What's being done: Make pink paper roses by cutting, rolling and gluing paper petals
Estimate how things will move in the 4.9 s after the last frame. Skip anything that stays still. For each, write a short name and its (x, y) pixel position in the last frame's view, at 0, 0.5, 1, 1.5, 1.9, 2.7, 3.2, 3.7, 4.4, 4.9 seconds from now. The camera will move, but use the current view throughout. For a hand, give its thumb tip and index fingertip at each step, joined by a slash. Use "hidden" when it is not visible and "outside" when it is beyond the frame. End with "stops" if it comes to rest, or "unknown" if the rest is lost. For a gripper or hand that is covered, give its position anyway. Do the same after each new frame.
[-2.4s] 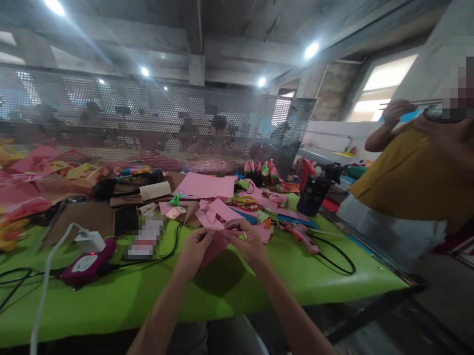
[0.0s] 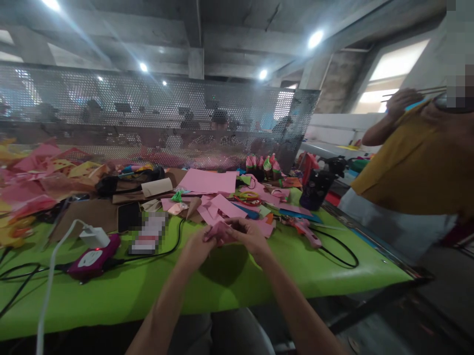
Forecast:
folded pink paper: (218, 233) (224, 232) (222, 237) (225, 244) (226, 246) (232, 248) (231, 249) (227, 242) (228, 230) (229, 230)
left hand: (220, 238)/(219, 240) (220, 228)/(218, 229) (218, 228)/(220, 229) (220, 233)/(226, 231) (223, 234)/(229, 233) (223, 243)/(232, 240) (222, 242)/(230, 244) (219, 235)/(226, 239) (216, 228)/(225, 230) (221, 230)/(226, 232)
right hand: (226, 230)/(225, 224) (230, 225)/(234, 224) (230, 225)/(232, 228) (227, 226)/(229, 224) (226, 229)/(227, 227) (230, 222)/(231, 231) (227, 224)/(231, 226) (226, 214)/(231, 214) (226, 206)/(226, 209) (226, 207)/(226, 212)

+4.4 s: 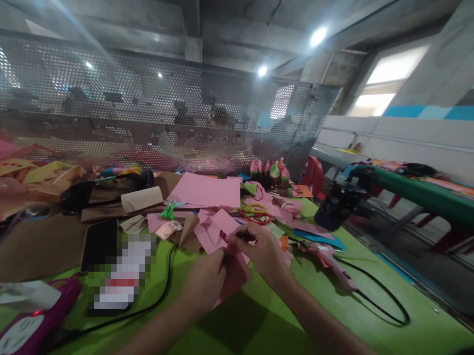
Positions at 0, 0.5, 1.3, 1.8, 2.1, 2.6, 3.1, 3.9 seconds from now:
folded pink paper: (233, 271) (235, 267) (234, 267) (216, 252) (219, 250) (219, 251) (217, 260) (228, 240)
left hand: (217, 265)/(227, 265) (223, 266)/(229, 267) (222, 265)/(227, 268) (212, 240)/(213, 254) (216, 242)/(217, 248) (221, 245)/(220, 248) (218, 247)/(224, 251) (224, 246)/(227, 249)
right hand: (231, 237)/(232, 240) (230, 235)/(230, 240) (224, 242)/(228, 246) (226, 244)/(228, 253) (229, 245)/(233, 255) (229, 249)/(227, 239) (232, 250)/(225, 243) (230, 246)/(232, 245)

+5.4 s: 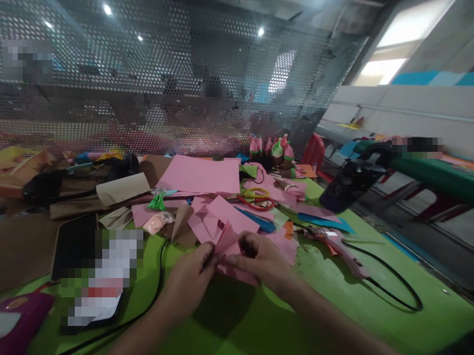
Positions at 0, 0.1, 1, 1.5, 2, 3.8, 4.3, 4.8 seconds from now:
folded pink paper: (232, 256) (231, 256) (237, 256) (236, 250) (233, 253) (234, 245) stops
left hand: (216, 256)/(209, 269) (218, 254)/(210, 270) (221, 253)/(212, 273) (217, 247)/(213, 262) (217, 247)/(211, 263) (216, 240)/(220, 248) (223, 244)/(222, 270) (221, 245)/(219, 270)
right hand: (226, 255)/(234, 251) (227, 255)/(237, 258) (227, 250)/(229, 250) (234, 243)/(234, 243) (231, 251)/(230, 247) (235, 247)/(233, 245) (234, 249)/(236, 218) (238, 244)/(237, 231)

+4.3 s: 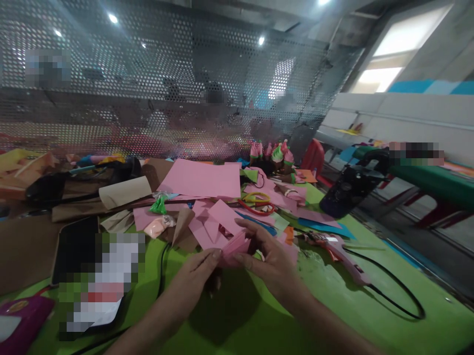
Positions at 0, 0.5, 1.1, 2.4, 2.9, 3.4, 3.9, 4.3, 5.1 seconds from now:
folded pink paper: (235, 249) (233, 251) (230, 256) (236, 254) (232, 251) (230, 249) (226, 249) (226, 255) (232, 244)
left hand: (224, 248)/(223, 275) (222, 250)/(220, 275) (225, 254)/(222, 277) (225, 255)/(227, 279) (222, 252)/(224, 273) (217, 249)/(222, 255) (224, 254)/(229, 258) (221, 253)/(221, 242) (210, 237)/(221, 237)
right hand: (235, 254)/(237, 222) (239, 249)/(238, 235) (237, 250)/(234, 249) (235, 249)/(240, 250) (239, 247)/(245, 231) (236, 249)/(245, 246) (241, 248)/(243, 240) (237, 268)/(229, 249) (238, 245)/(237, 246)

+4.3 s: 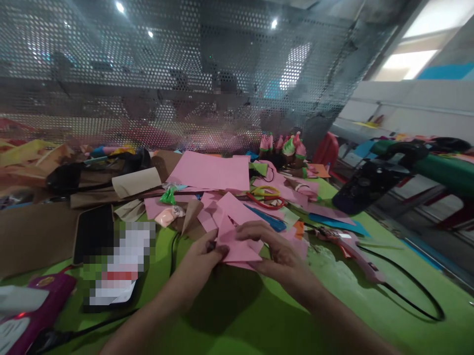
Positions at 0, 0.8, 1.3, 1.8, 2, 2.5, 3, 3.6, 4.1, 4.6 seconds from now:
folded pink paper: (236, 247) (242, 237) (243, 248) (243, 247) (245, 246) (248, 258) (241, 248) (243, 241) (237, 238) (245, 243)
left hand: (231, 244)/(230, 234) (221, 228)/(231, 229) (233, 242)/(231, 247) (230, 238)/(228, 247) (231, 237)/(230, 242) (222, 232)/(231, 235) (226, 235)/(226, 246) (231, 243)/(235, 240) (230, 242)/(230, 229) (226, 243)/(243, 226)
right hand: (248, 259)/(240, 241) (249, 237)/(247, 239) (247, 243)/(243, 231) (246, 245)/(242, 233) (247, 243)/(245, 233) (257, 250)/(248, 249) (255, 235)/(242, 226) (254, 236)/(247, 242) (256, 233)/(252, 236) (256, 234)/(256, 240)

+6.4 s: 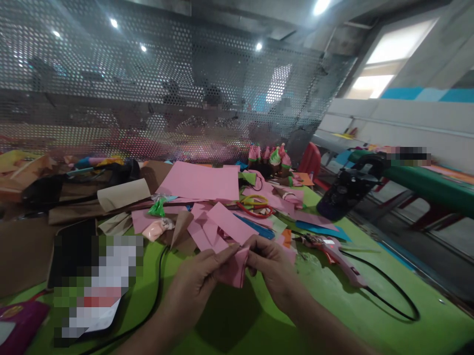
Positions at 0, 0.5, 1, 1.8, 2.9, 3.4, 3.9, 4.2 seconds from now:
folded pink paper: (235, 266) (233, 262) (232, 255) (230, 254) (229, 251) (230, 249) stops
left hand: (220, 267)/(239, 244) (214, 265)/(232, 241) (221, 251)/(221, 256) (215, 242)/(215, 256) (217, 243)/(215, 255) (218, 245)/(217, 255) (216, 246)/(215, 257) (214, 245)/(213, 258)
right hand: (239, 252)/(245, 258) (242, 246)/(239, 259) (242, 243)/(242, 244) (245, 247)/(241, 246) (247, 245)/(244, 246) (247, 244)/(246, 244) (251, 241)/(249, 239) (250, 241)/(251, 235)

